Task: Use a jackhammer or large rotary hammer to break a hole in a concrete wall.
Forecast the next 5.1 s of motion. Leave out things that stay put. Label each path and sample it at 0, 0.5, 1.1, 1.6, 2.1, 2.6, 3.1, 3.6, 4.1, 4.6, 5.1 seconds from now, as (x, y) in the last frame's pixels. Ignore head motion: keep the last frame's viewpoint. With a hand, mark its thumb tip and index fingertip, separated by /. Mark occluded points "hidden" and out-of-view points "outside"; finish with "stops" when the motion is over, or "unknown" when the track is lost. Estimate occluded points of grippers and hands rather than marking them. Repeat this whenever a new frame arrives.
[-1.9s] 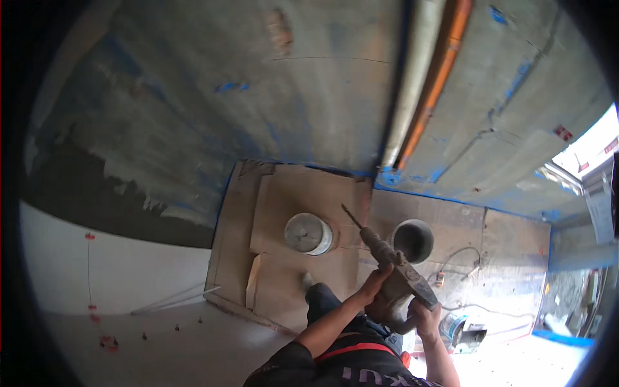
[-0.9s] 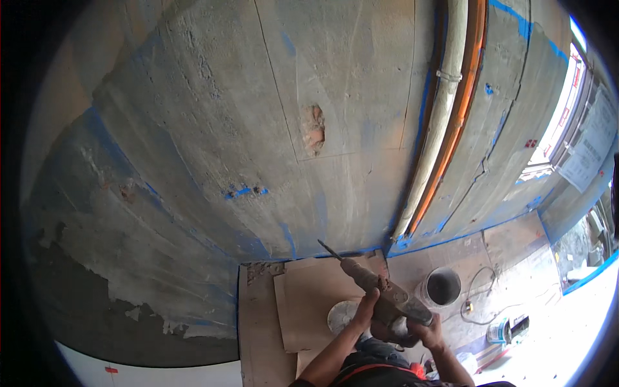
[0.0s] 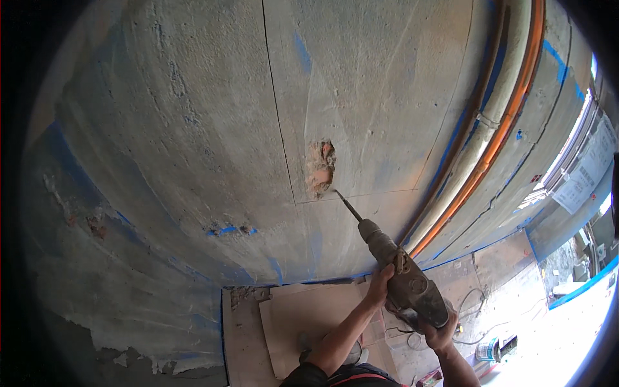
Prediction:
gray rotary hammer with chisel bit: (402, 275) (413, 267) (423, 239) (422, 265) (426, 221) (410, 240) (423, 289) (430, 262) (422, 263) (432, 252) (437, 235)
left hand: (391, 265)/(401, 260) (399, 256)/(407, 251) (412, 230)/(419, 232) (414, 259)/(417, 257) (419, 216)/(423, 215) (395, 233)/(406, 233) (414, 280)/(423, 281) (418, 255)/(423, 251) (414, 261)/(419, 253) (422, 250)/(424, 246) (432, 234)/(436, 235)
right hand: (423, 317)/(426, 310) (445, 304)/(445, 301) (459, 268)/(456, 268) (460, 302)/(456, 299) (471, 247)/(470, 243) (448, 280)/(449, 275) (454, 332)/(454, 327) (461, 302)/(458, 298) (449, 304)/(450, 295) (465, 292)/(464, 291) (474, 267)/(474, 269)

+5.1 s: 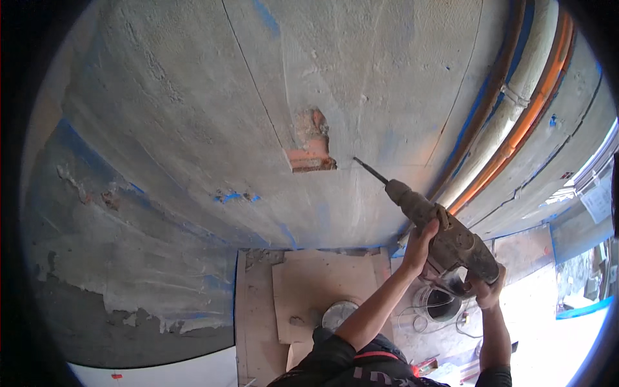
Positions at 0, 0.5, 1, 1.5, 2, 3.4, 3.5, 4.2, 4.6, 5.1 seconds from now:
gray rotary hammer with chisel bit: (441, 229) (440, 233) (444, 276) (423, 269) (421, 271) (439, 260) (439, 261) (453, 239) stops
left hand: (434, 228)/(441, 228) (431, 222)/(436, 222) (437, 265)/(442, 266) (417, 263)/(426, 257) (412, 264)/(423, 258) (428, 259)/(442, 245) (428, 258)/(443, 244) (439, 231)/(451, 224) stops
right hand: (475, 276)/(475, 278) (478, 271)/(474, 273) (468, 322)/(464, 321) (435, 322)/(437, 315) (429, 323)/(433, 315) (454, 317)/(458, 306) (456, 316)/(459, 305) (482, 295)/(481, 285) (477, 298)/(476, 292) (475, 300)/(476, 292)

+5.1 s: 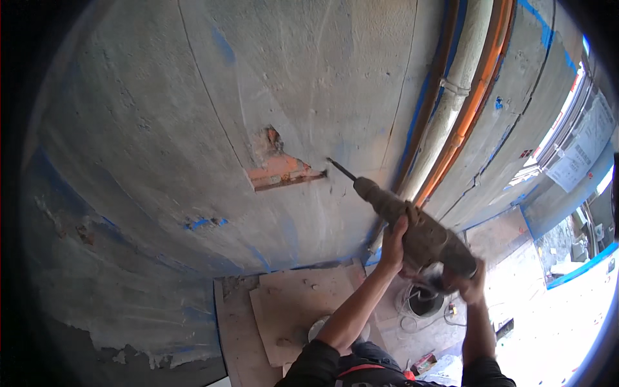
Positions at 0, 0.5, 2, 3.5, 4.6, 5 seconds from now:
gray rotary hammer with chisel bit: (416, 228) (401, 244) (416, 253) (318, 235) (411, 235) (406, 233)
left hand: (401, 219)/(411, 217) (382, 241)/(407, 228) (402, 240)/(405, 235) (278, 226)/(342, 203) (391, 226)/(405, 215) (384, 221)/(398, 215)
right hand: (452, 278)/(452, 271) (433, 307)/(437, 293) (464, 286)/(460, 283) (359, 343)/(368, 323) (449, 305)/(452, 287) (440, 306)/(440, 302)

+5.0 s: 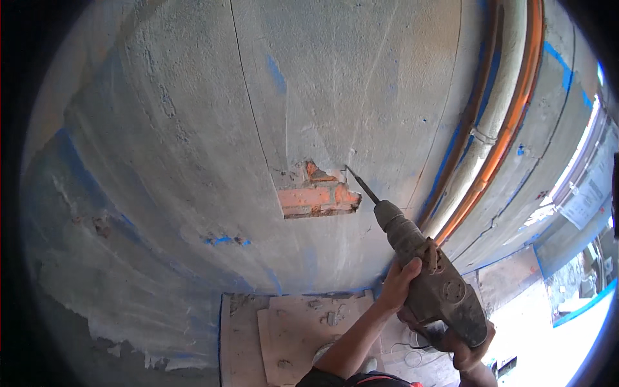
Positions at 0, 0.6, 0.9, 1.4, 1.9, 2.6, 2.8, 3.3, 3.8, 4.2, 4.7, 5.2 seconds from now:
gray rotary hammer with chisel bit: (430, 271) (443, 260) (450, 241) (457, 233) (469, 224) (465, 215) (459, 226) (468, 264) (446, 270) (451, 267) (459, 256) (461, 247)
left hand: (412, 258)/(423, 253) (429, 248)/(432, 249) (440, 238)/(443, 230) (442, 222)/(445, 219) (452, 210)/(455, 211) (449, 197)/(445, 203) (446, 212)/(441, 215) (467, 253)/(458, 252) (446, 258)/(438, 257) (450, 259)/(439, 257) (460, 247)/(447, 246) (460, 238)/(446, 241)
right hand: (455, 337)/(455, 334) (475, 325)/(478, 317) (495, 294)/(493, 292) (500, 270)/(498, 273) (512, 255)/(507, 260) (508, 234)/(504, 239) (500, 250)/(493, 251) (502, 299)/(494, 302) (476, 309)/(470, 316) (481, 304)/(471, 313) (491, 287)/(484, 294) (494, 283)/(488, 282)

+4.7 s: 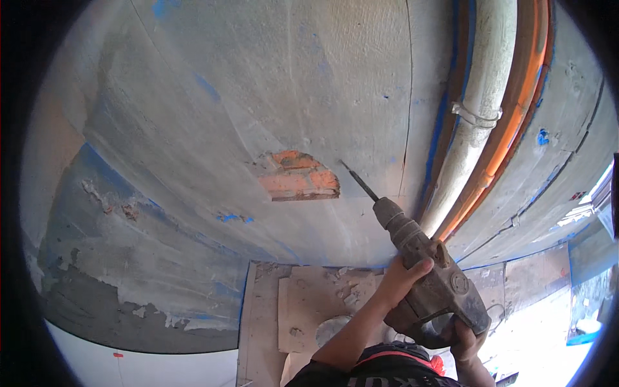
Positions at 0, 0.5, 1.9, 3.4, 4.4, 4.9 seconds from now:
gray rotary hammer with chisel bit: (432, 270) (438, 259) (447, 246) (406, 299) (402, 311) (416, 297)
left hand: (431, 262)/(427, 253) (434, 251)/(428, 246) (435, 233)/(436, 231) (405, 292)/(406, 288) (401, 306)/(401, 298) (407, 292)/(415, 272)
right hand: (461, 320)/(454, 323) (469, 315)/(465, 310) (477, 299)/(474, 299) (418, 353)/(414, 353) (427, 361)/(424, 354) (417, 357)/(421, 350)

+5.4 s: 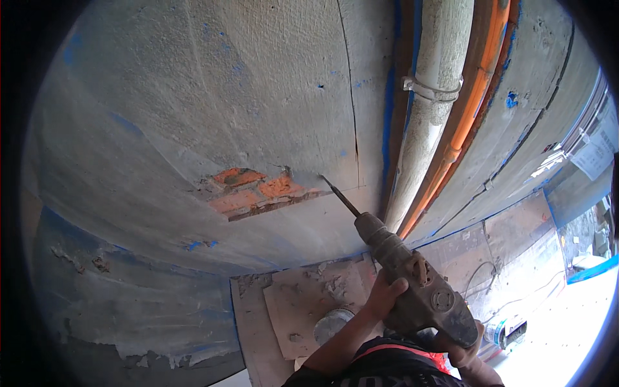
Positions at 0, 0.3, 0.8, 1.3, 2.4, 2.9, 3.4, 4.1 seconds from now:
gray rotary hammer with chisel bit: (414, 282) (424, 264) (424, 259) (386, 312) (411, 288) (418, 276) (427, 281) (439, 265)
left hand: (404, 281)/(405, 260) (413, 267)/(417, 248) (404, 256)/(411, 240) (362, 310)/(389, 288) (396, 282)/(410, 263) (406, 273)/(410, 254) (411, 281)/(423, 255) (418, 268)/(436, 238)
right hand: (441, 339)/(442, 333) (465, 323)/(463, 319) (464, 314)/(460, 308) (412, 362)/(414, 346) (428, 342)/(429, 332) (445, 329)/(443, 321) (444, 342)/(445, 328) (465, 328)/(469, 313)

